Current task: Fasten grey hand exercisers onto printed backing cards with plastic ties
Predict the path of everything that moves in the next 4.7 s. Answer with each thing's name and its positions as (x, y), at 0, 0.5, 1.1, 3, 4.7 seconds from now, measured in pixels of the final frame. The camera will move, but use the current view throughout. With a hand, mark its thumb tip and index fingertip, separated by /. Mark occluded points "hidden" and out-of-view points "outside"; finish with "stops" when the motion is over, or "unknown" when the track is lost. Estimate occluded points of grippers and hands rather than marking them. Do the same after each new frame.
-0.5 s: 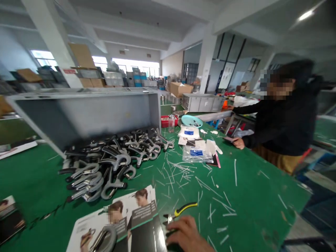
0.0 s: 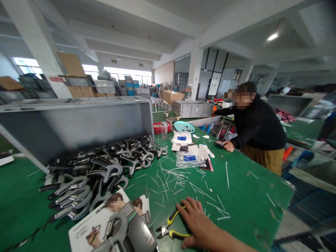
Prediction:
yellow-and-black cutting pliers: (172, 227) (175, 217) outside outside hidden
right hand: (182, 249)/(176, 207) (180, 219)/(177, 224) (159, 244)/(138, 227) outside unknown

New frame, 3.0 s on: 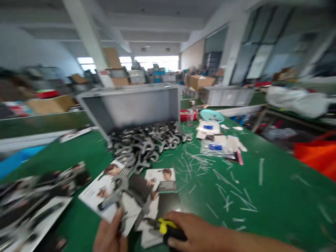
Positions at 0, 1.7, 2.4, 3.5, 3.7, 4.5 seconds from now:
grey hand exerciser on printed card: hidden (25, 211) outside stops
yellow-and-black cutting pliers: (167, 228) hidden (190, 200) stops
printed backing card: (162, 196) (162, 196) (159, 197) (150, 203) (150, 203) (153, 203)
white plastic tie: hidden hidden hidden (183, 170) (164, 206) (164, 189)

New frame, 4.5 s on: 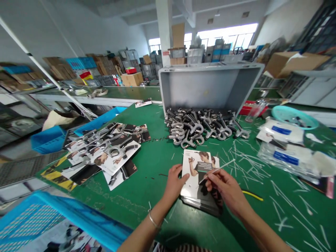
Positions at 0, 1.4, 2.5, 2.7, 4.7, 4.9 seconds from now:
printed backing card: (200, 176) (180, 178) (182, 180) (180, 180) (194, 182) (198, 183)
white plastic tie: (218, 170) (189, 171) (185, 172) hidden hidden hidden
white plastic tie: hidden hidden hidden hidden (254, 157) (240, 149)
left hand: (187, 173)/(185, 166) (176, 182)/(174, 182) unknown
right hand: (209, 172)/(207, 175) (183, 173)/(180, 175) (184, 174)/(182, 175) (186, 175)/(180, 176) (256, 147)/(251, 150) (241, 146)/(240, 147)

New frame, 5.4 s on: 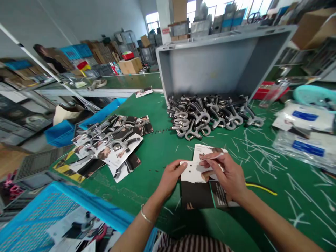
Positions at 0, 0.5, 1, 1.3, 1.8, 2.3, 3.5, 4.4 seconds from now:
white plastic tie: (211, 159) (193, 157) (191, 158) (189, 159) (188, 160) hidden hidden hidden
left hand: (188, 164)/(191, 164) (177, 157)/(183, 160) (183, 165)/(186, 162) (185, 166)/(187, 162) (183, 172)/(182, 168) (184, 170)/(185, 166) (183, 185)/(190, 183) (180, 186)/(185, 186)
right hand: (210, 161)/(207, 159) (191, 160)/(190, 161) (189, 160)/(187, 162) (189, 160)/(187, 161) (190, 160)/(188, 161) (189, 160)/(188, 161) (190, 161)/(190, 163) (190, 164)/(190, 164)

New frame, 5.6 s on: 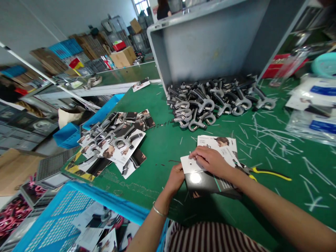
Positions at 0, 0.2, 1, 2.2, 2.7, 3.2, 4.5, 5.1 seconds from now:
printed backing card: (206, 174) (206, 175) (206, 175) (215, 160) (220, 166) stops
grey hand exerciser: (265, 102) (265, 102) (265, 102) (265, 102) (253, 127) (229, 177) (220, 164) (221, 165)
white plastic tie: hidden hidden hidden (200, 169) hidden hidden (211, 179) (211, 179)
left hand: (194, 169)/(195, 165) (192, 168)/(193, 161) (194, 170)/(193, 163) (204, 172)/(198, 163) unknown
right hand: (198, 156)/(191, 158) (197, 159)/(191, 160) (197, 160)/(191, 161) (256, 116)/(250, 112) unknown

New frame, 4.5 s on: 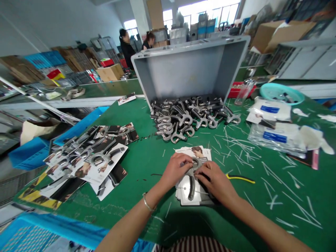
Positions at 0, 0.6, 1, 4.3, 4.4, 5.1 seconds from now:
left hand: (194, 164)/(195, 164) (195, 167)/(197, 166) (194, 166)/(196, 166) (221, 191)/(220, 181) (199, 188)/(200, 183) (182, 190)/(185, 189)

